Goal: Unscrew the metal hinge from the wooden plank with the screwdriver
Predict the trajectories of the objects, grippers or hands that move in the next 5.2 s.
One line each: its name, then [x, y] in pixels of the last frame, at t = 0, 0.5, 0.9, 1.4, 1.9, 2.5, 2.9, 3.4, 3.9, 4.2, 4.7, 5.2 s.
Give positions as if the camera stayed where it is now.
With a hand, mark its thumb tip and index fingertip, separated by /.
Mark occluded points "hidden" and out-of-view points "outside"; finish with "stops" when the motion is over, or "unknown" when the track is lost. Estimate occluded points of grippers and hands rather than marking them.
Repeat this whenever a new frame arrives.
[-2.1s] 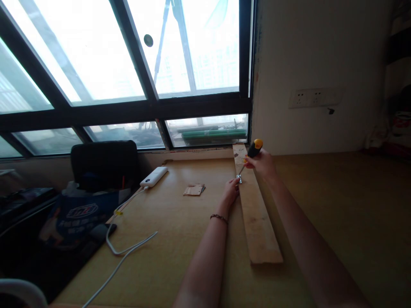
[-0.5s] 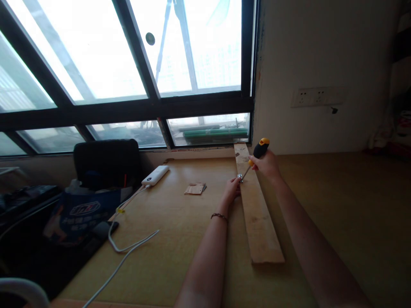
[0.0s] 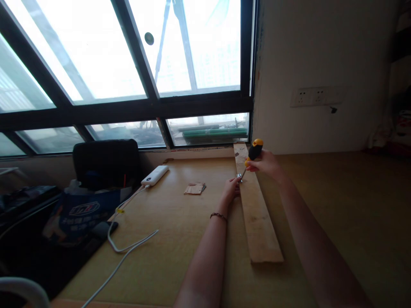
black and yellow screwdriver: [250, 158] [251, 159] [251, 160] [253, 157] [262, 153] [277, 185] stops
left hand: [242, 177]/[242, 180] [241, 178]/[242, 180] [241, 177]/[242, 180] [241, 177]/[242, 180] [242, 178]/[242, 182] [242, 177]/[242, 181] [242, 177]/[242, 179] [240, 178]/[237, 174] [241, 176]/[240, 175] [241, 176]/[240, 174] [228, 170]/[226, 170] [236, 182]/[238, 178]
right hand: [245, 163]/[249, 158] [245, 161]/[250, 158] [243, 160]/[247, 156] [245, 160]/[250, 155] [260, 145]/[267, 148] [271, 182]/[274, 177] [253, 172]/[260, 163] [241, 178]/[252, 167] stops

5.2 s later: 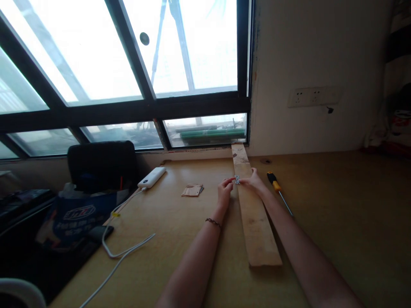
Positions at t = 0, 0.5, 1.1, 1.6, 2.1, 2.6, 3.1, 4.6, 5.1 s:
small dark screw: hidden hidden hidden [237, 180] [236, 179] [204, 185] hidden [204, 187] [204, 187]
left hand: [234, 183]/[236, 179] [239, 183]/[239, 183] [241, 183]/[240, 181] [240, 183]/[238, 183] [236, 179]/[236, 179] [203, 182]/[205, 180] [205, 190]/[208, 189] [236, 181]/[238, 185] [239, 180]/[236, 183]

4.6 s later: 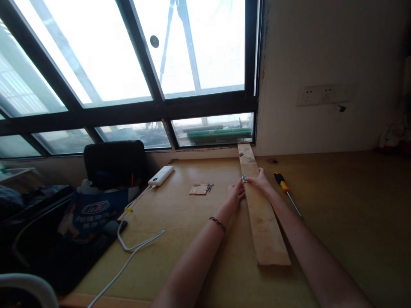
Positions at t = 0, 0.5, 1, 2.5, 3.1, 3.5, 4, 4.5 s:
black and yellow screwdriver: [284, 187] [284, 187] [284, 187] [287, 190] [257, 213] [181, 188] [186, 189] [182, 191]
small metal hinge: [244, 179] [244, 178] [243, 177] [201, 187] stops
left hand: [243, 181]/[245, 185] [246, 180]/[243, 182] [243, 179]/[238, 178] [199, 188]/[195, 187] [244, 209]/[248, 202] [184, 198]/[181, 193] [185, 196]/[183, 193] [169, 273]/[176, 246]
right hand: [246, 178]/[257, 168] [246, 178]/[257, 168] [246, 178]/[256, 168] [288, 198]/[286, 197] [279, 215]/[269, 220] [278, 193]/[270, 198] [278, 193]/[271, 197] [279, 192]/[273, 198]

